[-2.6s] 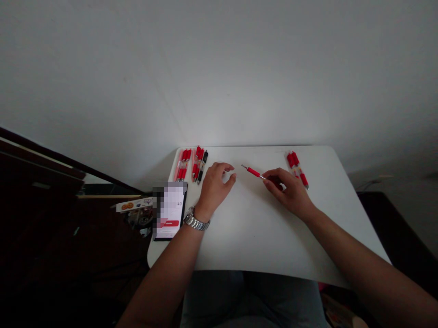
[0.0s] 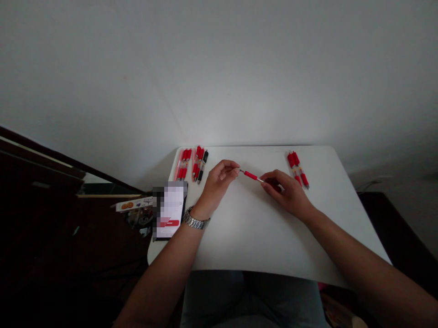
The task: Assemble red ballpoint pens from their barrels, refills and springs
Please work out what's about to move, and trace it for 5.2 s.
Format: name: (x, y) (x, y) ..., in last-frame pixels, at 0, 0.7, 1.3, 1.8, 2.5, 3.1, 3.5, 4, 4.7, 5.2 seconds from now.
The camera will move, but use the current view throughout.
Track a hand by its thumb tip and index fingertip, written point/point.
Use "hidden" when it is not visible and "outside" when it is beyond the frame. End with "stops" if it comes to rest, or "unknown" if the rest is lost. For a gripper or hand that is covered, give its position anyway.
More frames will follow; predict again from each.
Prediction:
left hand: (239, 171)/(238, 168) (243, 174)/(243, 169) (245, 174)/(246, 171) (246, 175)/(247, 172) (245, 174)/(246, 171) (239, 170)/(240, 167) stops

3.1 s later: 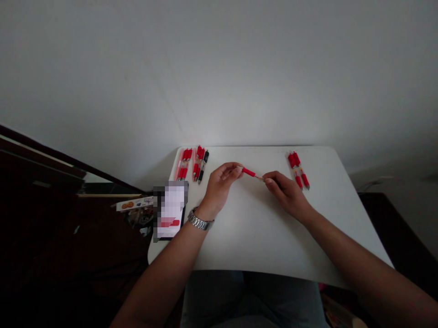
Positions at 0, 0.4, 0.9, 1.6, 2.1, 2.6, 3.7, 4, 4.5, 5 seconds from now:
red ballpoint pen: (259, 178) (258, 178) (258, 177) (256, 177) (257, 177) (258, 171) (268, 189) (263, 187) stops
left hand: (241, 170)/(241, 167) (240, 170)/(240, 166) (239, 169)/(239, 166) (238, 169)/(237, 167) (238, 169)/(238, 167) (239, 169)/(237, 168) (265, 199)/(264, 173) (264, 197)/(263, 169) stops
right hand: (266, 182)/(262, 181) (266, 182)/(262, 188) (264, 183)/(266, 185) (261, 185)/(260, 184) (265, 181)/(262, 186) (271, 176)/(270, 175) (268, 173)/(271, 183) (267, 175)/(266, 172) (265, 178)/(268, 161) (264, 177)/(267, 163)

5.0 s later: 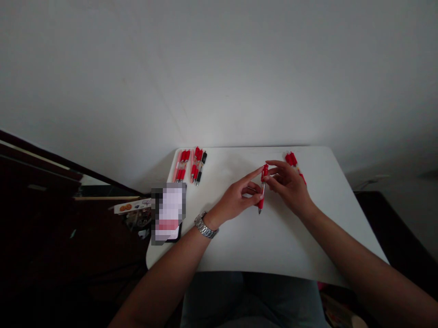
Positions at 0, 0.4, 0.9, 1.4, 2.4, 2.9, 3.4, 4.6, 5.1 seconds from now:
red ballpoint pen: (264, 189) (263, 189) (264, 187) (260, 180) (297, 164) (306, 163) (302, 168) stops
left hand: (264, 198)/(262, 169) (264, 199)/(262, 169) (264, 197)/(263, 170) (258, 190)/(256, 171) (249, 182)/(251, 177) (249, 183)/(251, 177) (249, 182)/(251, 177) (245, 180)/(248, 178) (245, 182)/(247, 180)
right hand: (264, 179)/(267, 164) (264, 179)/(267, 165) (265, 178)/(268, 161) (263, 179)/(264, 178) (296, 162)/(292, 160) (305, 162)/(302, 161) (302, 163)/(300, 161) (260, 183)/(267, 187) (256, 185)/(263, 189)

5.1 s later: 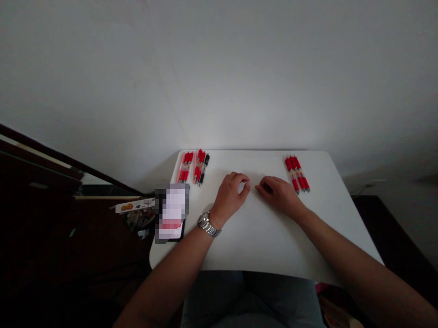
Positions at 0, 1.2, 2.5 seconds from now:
black ballpoint pen: (204, 169) (205, 169) (254, 184)
left hand: (248, 185)/(250, 183) (205, 176)/(204, 172) (249, 185)/(251, 185)
right hand: (258, 187)/(265, 192) (258, 187)/(265, 192) (258, 191)/(255, 182)

